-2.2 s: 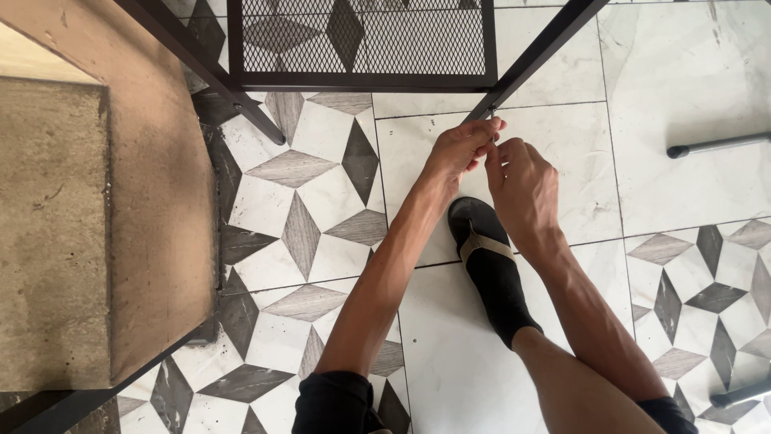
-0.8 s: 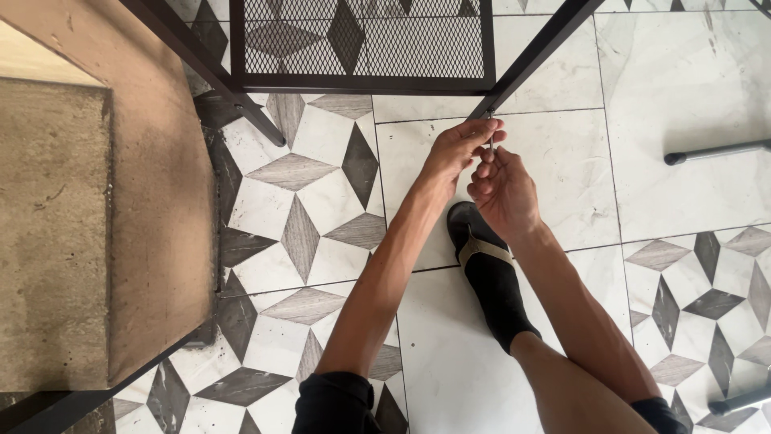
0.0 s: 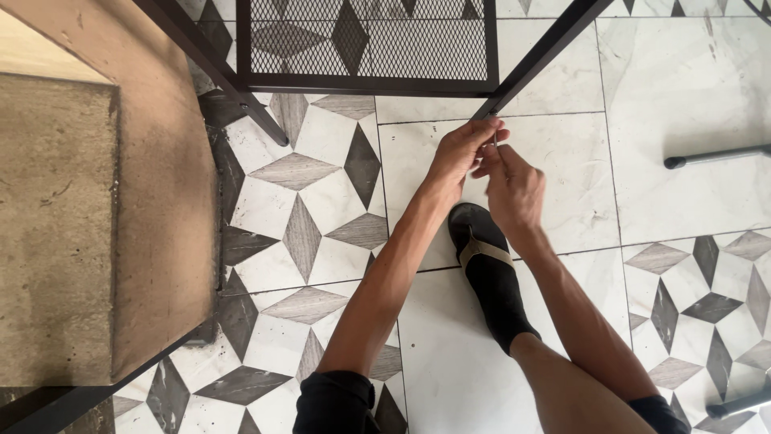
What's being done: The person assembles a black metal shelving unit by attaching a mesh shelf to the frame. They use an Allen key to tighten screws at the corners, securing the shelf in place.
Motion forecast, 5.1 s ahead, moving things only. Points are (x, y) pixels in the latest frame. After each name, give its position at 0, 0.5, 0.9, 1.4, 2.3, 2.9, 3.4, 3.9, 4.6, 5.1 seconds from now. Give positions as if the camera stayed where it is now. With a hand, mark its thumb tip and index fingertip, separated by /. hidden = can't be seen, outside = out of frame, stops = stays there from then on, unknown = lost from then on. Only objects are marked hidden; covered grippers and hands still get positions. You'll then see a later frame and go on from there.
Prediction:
left hand: (494, 125)/(500, 132) (496, 128)/(498, 135) (492, 123)/(496, 135) (491, 125)/(499, 131) (490, 105)/(490, 107) (492, 101)/(488, 96) (493, 100)/(492, 111) (496, 102)/(491, 117) (503, 94)/(491, 129) (505, 95)/(486, 131)
right hand: (493, 147)/(484, 162) (489, 149)/(489, 160) (502, 145)/(490, 156) (497, 148)/(488, 165) (501, 146)/(486, 156) (490, 146)/(506, 160) (508, 145)/(500, 163) (491, 152)/(493, 171) (495, 147)/(510, 177) (496, 147)/(508, 178)

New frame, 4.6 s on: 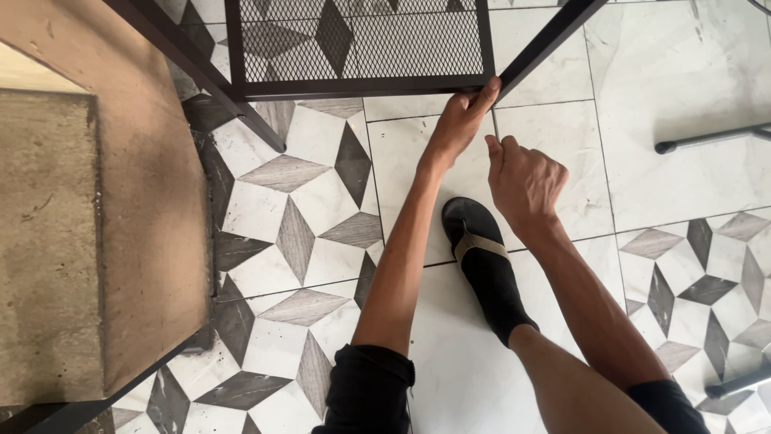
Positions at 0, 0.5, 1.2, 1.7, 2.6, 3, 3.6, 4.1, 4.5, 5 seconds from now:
silver Allen key: (495, 125) (497, 123) (498, 148) (486, 176) (478, 186) (474, 190) (495, 125) stops
black metal shelving frame: (538, 51) (538, 51) (538, 51) (538, 51) (538, 51) (538, 51) (538, 51) (549, 46) (547, 43) (555, 37)
left hand: (498, 83)/(488, 119) (501, 84)/(483, 121) (499, 84)/(487, 115) (479, 146)/(495, 161) (462, 199)/(459, 205) (494, 189)/(490, 201) (483, 115)/(469, 99) (483, 106)/(488, 110) (486, 110)/(489, 109) (491, 110)/(489, 103)
right hand: (492, 137)/(508, 168) (493, 138)/(506, 169) (495, 161)/(480, 187) (475, 202)/(486, 198) (456, 218)/(433, 188) (498, 205)/(484, 187) (510, 134)/(505, 124) (517, 125)/(506, 118) (518, 123)/(506, 120) (509, 128)/(507, 124)

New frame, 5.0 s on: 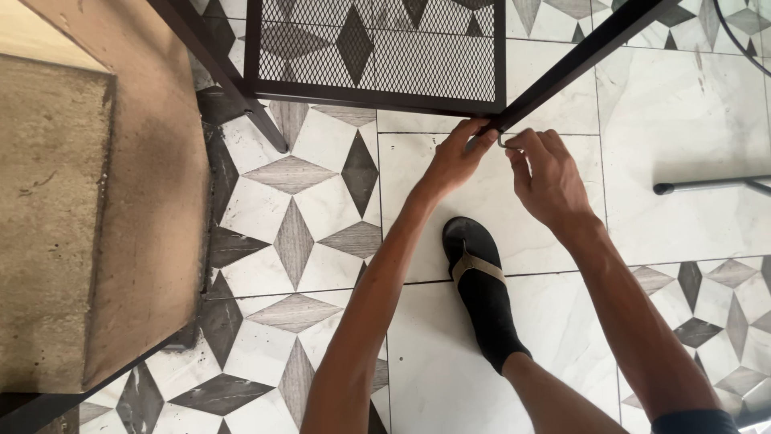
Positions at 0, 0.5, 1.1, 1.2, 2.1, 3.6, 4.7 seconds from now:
silver Allen key: (502, 143) (498, 150) (499, 146) (501, 146) (480, 144) (507, 146) (505, 149)
black metal shelving frame: (573, 66) (589, 66) (586, 75) stops
left hand: (494, 133)/(492, 126) (495, 140)/(495, 144) (471, 105)/(489, 139) (472, 105)/(489, 140) (468, 101)/(480, 131) (473, 107)/(484, 110) (471, 108)/(481, 112)
right hand: (513, 152)/(512, 148) (492, 154)/(478, 154) (493, 152)/(489, 164) (495, 151)/(487, 161) (479, 141)/(496, 138) (497, 147)/(515, 152) (482, 170)/(479, 130)

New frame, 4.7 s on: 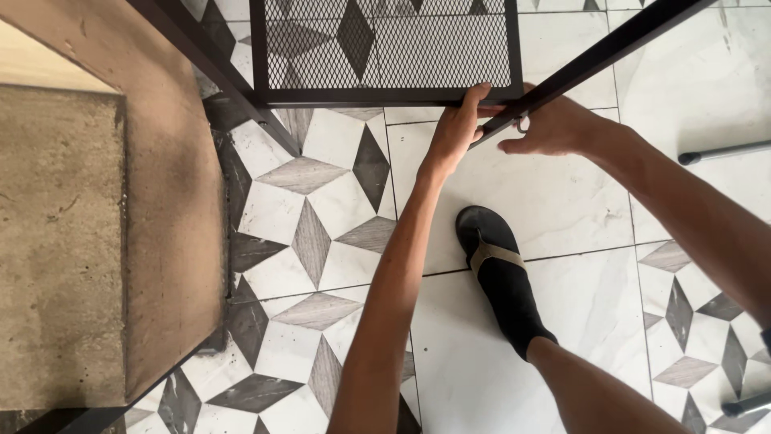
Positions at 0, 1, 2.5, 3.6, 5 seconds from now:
silver Allen key: (522, 128) (526, 122) (515, 131) (459, 182) (513, 132)
black mesh shelf: (387, 47) (387, 34) (385, 30) (378, 37) (371, 36)
left hand: (484, 88)/(495, 90) (484, 89)/(496, 104) (482, 92)/(490, 104) (440, 163)/(452, 151) (487, 84)/(488, 108)
right hand: (498, 151)/(493, 110) (497, 128)/(485, 115) (533, 72)/(499, 106) (488, 174)/(479, 177) (518, 141)/(504, 141)

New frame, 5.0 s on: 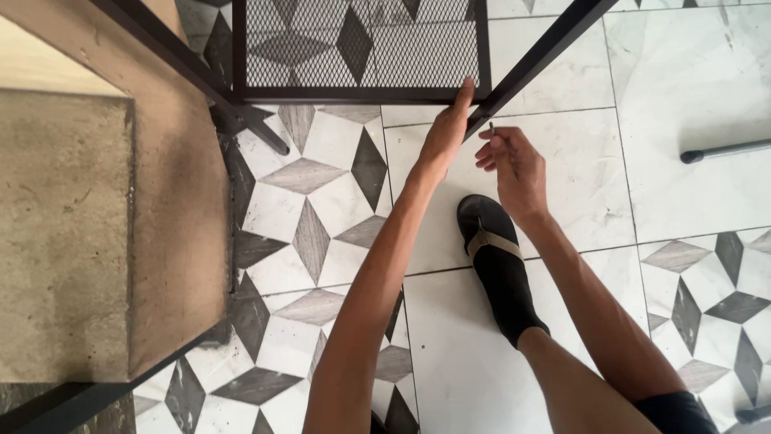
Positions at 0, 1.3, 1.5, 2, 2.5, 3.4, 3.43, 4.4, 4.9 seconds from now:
left hand: (468, 86)/(475, 110) (488, 87)/(481, 119) (490, 85)/(481, 120) (490, 82)/(486, 118) (492, 86)/(488, 119) (479, 81)/(487, 119) (479, 81)/(487, 119) (485, 80)/(493, 112) (487, 80)/(493, 117)
right hand: (495, 138)/(484, 139) outside/(620, 22) outside/(635, 16) outside/(598, 3) (649, 31)/(596, 54) (495, 134)/(486, 132) (495, 135)/(487, 132) (485, 128)/(492, 136) (477, 142)/(491, 147)

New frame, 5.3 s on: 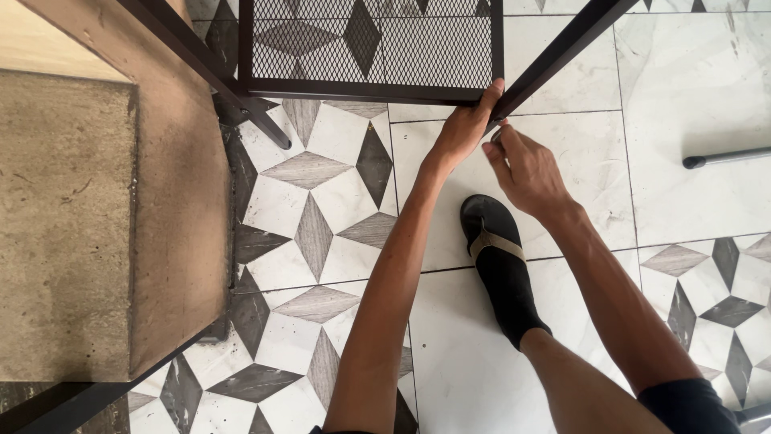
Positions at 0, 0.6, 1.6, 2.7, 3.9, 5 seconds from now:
right hand: (487, 146)/(502, 149) (498, 137)/(499, 143) (495, 138)/(508, 140) (500, 138)/(500, 135) stops

